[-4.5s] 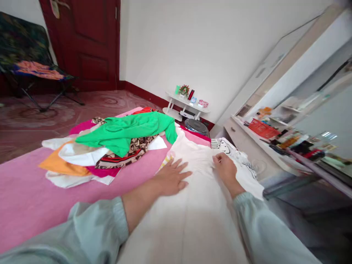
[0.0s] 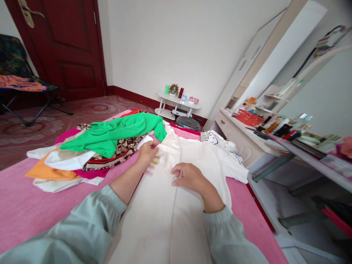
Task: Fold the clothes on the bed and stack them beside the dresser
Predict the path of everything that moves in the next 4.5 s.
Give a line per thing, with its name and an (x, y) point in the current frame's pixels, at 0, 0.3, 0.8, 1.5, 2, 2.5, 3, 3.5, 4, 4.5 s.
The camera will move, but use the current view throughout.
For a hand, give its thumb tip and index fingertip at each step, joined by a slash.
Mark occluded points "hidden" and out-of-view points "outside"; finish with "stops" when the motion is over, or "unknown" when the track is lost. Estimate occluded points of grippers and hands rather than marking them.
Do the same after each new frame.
white T-shirt with yellow and pink lettering: (179, 191) (179, 189) (178, 188) (177, 187) (173, 188) (185, 195) (189, 190) (189, 188) (180, 193) (181, 201)
left hand: (158, 149)/(159, 146) (158, 149)/(158, 146) (169, 159)/(173, 153) (179, 151)/(179, 143) (159, 166)/(160, 154) (180, 184)/(179, 168) (179, 183)/(179, 169) (180, 183)/(179, 168) (175, 178)/(174, 163) (175, 176)/(175, 161)
right hand: (174, 180)/(173, 174) (188, 177)/(182, 177) (181, 169)/(176, 168) (179, 170)/(176, 169) (181, 170)/(177, 170) (199, 174)/(197, 165) (240, 171)/(245, 163) (236, 160)/(241, 158) (202, 155)/(204, 144) outside

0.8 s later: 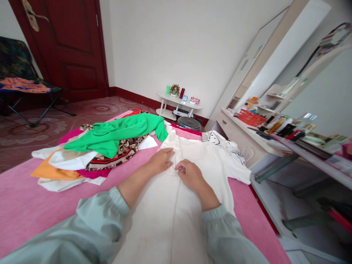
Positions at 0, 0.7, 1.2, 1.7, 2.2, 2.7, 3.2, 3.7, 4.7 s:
white T-shirt with yellow and pink lettering: (179, 188) (178, 187) (175, 189) (187, 195) (191, 190) (191, 188) (182, 194) (183, 202) (174, 200)
left hand: (171, 159)/(174, 153) (181, 151)/(181, 143) (161, 166)/(162, 154) (181, 184)/(181, 169) (181, 184)/(181, 169) (181, 184)/(181, 169) (176, 178)/(176, 163) (176, 176)/(176, 161) (178, 136)/(180, 134)
right hand: (183, 170)/(178, 168) (181, 171)/(177, 169) (182, 171)/(179, 170) (201, 174)/(198, 165) (242, 171)/(248, 164) (239, 161)/(244, 158) (204, 155)/(205, 144) outside outside

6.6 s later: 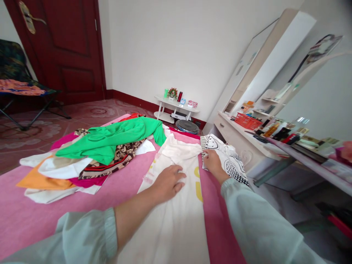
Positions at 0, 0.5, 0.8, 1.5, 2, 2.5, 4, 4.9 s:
white T-shirt with yellow and pink lettering: (177, 197) (178, 196) (179, 195) (176, 196) (176, 200) (176, 197) (176, 188) (175, 188)
left hand: (183, 184)/(187, 178) (183, 183)/(187, 177) (183, 183)/(186, 177) (183, 182)/(186, 177) (183, 183)/(187, 178) (181, 181)/(186, 176) (176, 147)/(170, 139) (172, 136)/(167, 132)
right hand: (207, 158)/(203, 152) (202, 147)/(199, 146) (195, 145)/(192, 143) (180, 146)/(180, 140) (192, 158)/(192, 154) (194, 161)/(192, 159) (200, 155)/(198, 149) (189, 153)/(191, 147)

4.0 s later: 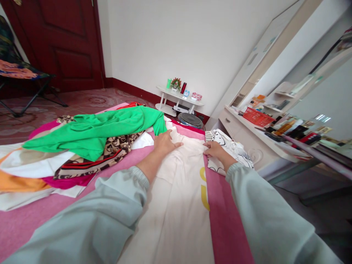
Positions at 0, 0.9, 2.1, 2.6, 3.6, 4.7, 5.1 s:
white T-shirt with yellow and pink lettering: (177, 187) (177, 188) (176, 189) (177, 187) (168, 234) outside outside
left hand: (179, 142)/(172, 133) (175, 129)/(169, 125) (169, 146)/(170, 145) (188, 156)/(187, 146) outside/(134, 242) unknown
right hand: (206, 152)/(203, 145) (193, 150)/(195, 143) (199, 154)/(194, 150) (184, 156)/(187, 146) outside unknown

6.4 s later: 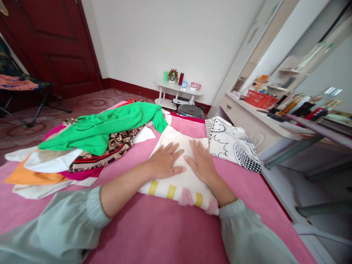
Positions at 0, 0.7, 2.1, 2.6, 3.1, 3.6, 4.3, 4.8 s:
white T-shirt with yellow and pink lettering: (183, 167) (179, 169) (179, 169) (179, 169) (177, 169) (184, 156) (132, 123) (174, 190)
left hand: (184, 164)/(184, 147) (177, 199)/(179, 173) (175, 149)/(171, 138) (161, 167)/(157, 151) (151, 182)/(143, 174) (155, 193)/(156, 184) (135, 194)/(180, 157) outside/(207, 261)
right hand: (189, 154)/(192, 141) (188, 181)/(190, 163) (190, 153)/(197, 144) (196, 171)/(201, 160) (202, 201)/(202, 186) unknown

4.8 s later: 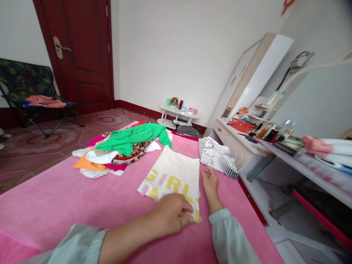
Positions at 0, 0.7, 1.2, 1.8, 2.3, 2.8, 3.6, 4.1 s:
white T-shirt with yellow and pink lettering: (175, 177) (173, 179) (172, 179) (170, 180) (172, 180) (174, 180) (186, 171) (185, 185)
left hand: (191, 218)/(193, 216) (163, 157)/(164, 154) (169, 147)/(165, 148) (168, 145)/(166, 144) (159, 171)/(156, 165) (156, 182)/(156, 177) (194, 203)/(200, 201) (188, 169)/(187, 156)
right hand: (206, 173)/(206, 166) (171, 185)/(168, 173) (168, 188)/(162, 177) (168, 187)/(163, 177) (175, 182)/(171, 174) unknown

